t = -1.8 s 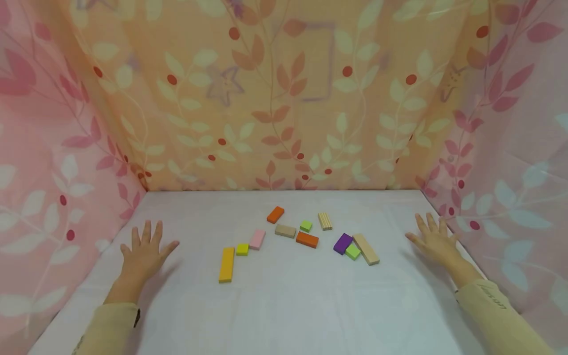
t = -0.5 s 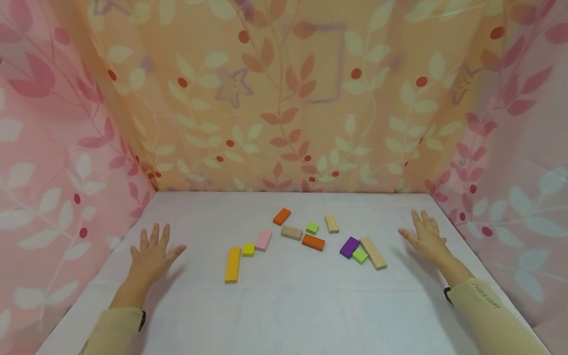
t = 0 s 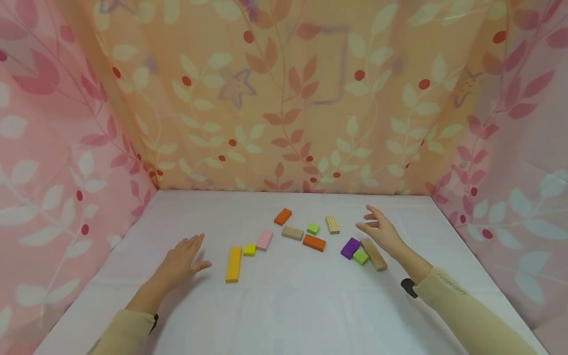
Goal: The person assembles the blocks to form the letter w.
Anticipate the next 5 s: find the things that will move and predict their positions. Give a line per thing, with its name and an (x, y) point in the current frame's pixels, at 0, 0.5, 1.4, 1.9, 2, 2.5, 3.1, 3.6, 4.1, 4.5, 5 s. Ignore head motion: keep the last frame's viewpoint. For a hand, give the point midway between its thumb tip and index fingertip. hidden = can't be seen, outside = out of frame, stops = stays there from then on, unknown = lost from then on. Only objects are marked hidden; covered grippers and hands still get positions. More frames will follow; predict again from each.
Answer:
long yellow block: (234, 264) (234, 264) (234, 264) (238, 269) (238, 270) (253, 277) (268, 269) stops
left hand: (204, 251) (226, 260) (233, 261) (237, 268) (237, 269) (255, 281) (270, 272) stops
right hand: (362, 215) (292, 230) (262, 240) (265, 236) (265, 237) stops

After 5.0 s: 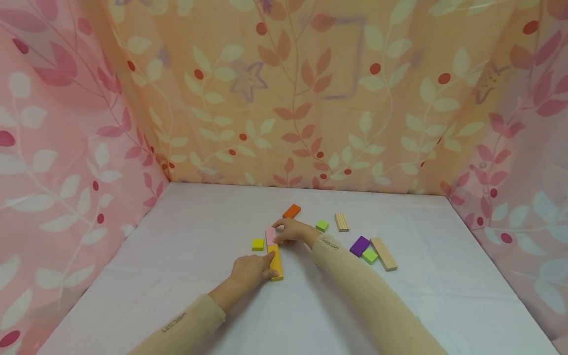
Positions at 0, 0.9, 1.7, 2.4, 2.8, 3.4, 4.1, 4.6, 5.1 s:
small yellow square block: (258, 244) (258, 243) (285, 233) (295, 270) (292, 278) stops
left hand: (274, 267) (264, 271) (271, 254) (275, 252) (275, 249) stops
right hand: (271, 236) (257, 244) (285, 238) (294, 271) (291, 277) (290, 277) (289, 271) (304, 246) (307, 230)

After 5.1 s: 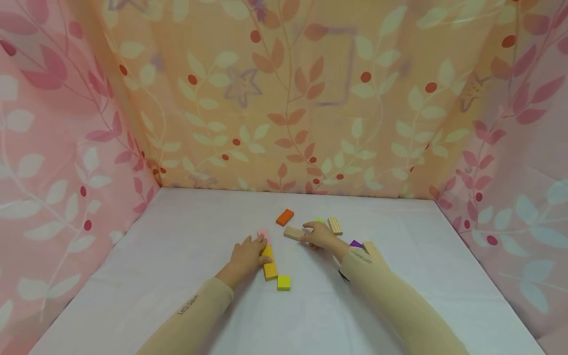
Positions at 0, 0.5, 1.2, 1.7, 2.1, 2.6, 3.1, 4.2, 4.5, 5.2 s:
short plain wooden block: (294, 233) (294, 234) (299, 242) (298, 257) (297, 260) (297, 265) stops
right hand: (300, 234) (298, 239) (302, 237) (298, 251) (295, 258) (295, 263) (295, 265) (289, 219) (286, 215) (286, 221)

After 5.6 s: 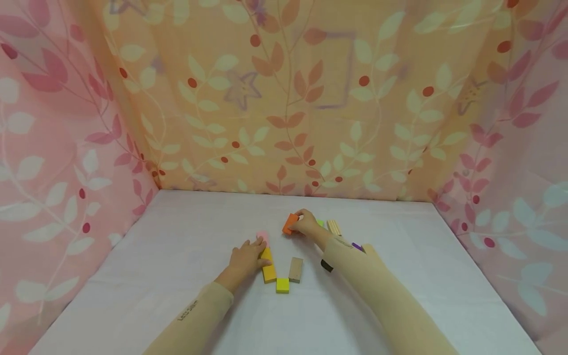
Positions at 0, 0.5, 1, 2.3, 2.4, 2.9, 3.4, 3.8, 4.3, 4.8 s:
orange block: (290, 224) (296, 233) (301, 240) (300, 247) stops
small green square block: (320, 223) (320, 223) (320, 223) (320, 223) (320, 223) (320, 223) (317, 223) (317, 221) (314, 233) (315, 232)
left hand: (267, 255) (266, 255) (266, 254) (270, 255) (273, 254) (299, 255) (302, 258) (302, 259) unknown
right hand: (290, 224) (295, 234) (300, 239) (297, 248) (297, 247) (319, 223) (317, 222) (317, 223) (310, 234) (314, 232)

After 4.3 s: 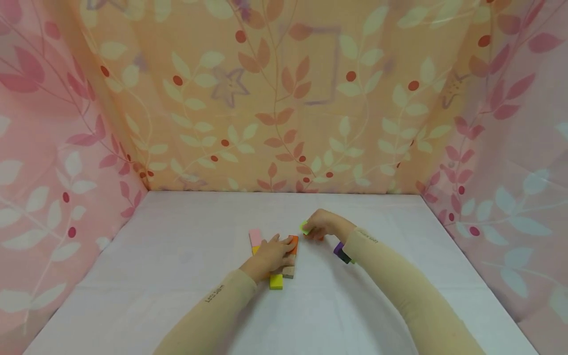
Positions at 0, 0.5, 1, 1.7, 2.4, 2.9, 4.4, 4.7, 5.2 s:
right hand: (302, 230) (306, 229) (305, 226) (301, 231) (303, 233) (303, 235) (327, 223) stops

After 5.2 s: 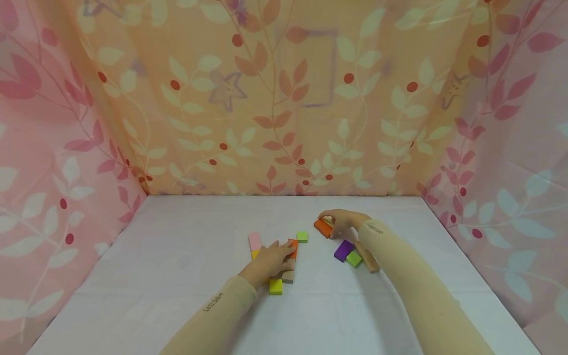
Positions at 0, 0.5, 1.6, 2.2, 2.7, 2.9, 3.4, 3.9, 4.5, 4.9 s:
orange block: (323, 228) (327, 226) (320, 251) (316, 250) stops
right hand: (324, 229) (328, 229) (318, 251) (314, 249) (314, 248) (314, 248) (329, 227) (332, 226) (336, 226) (340, 218)

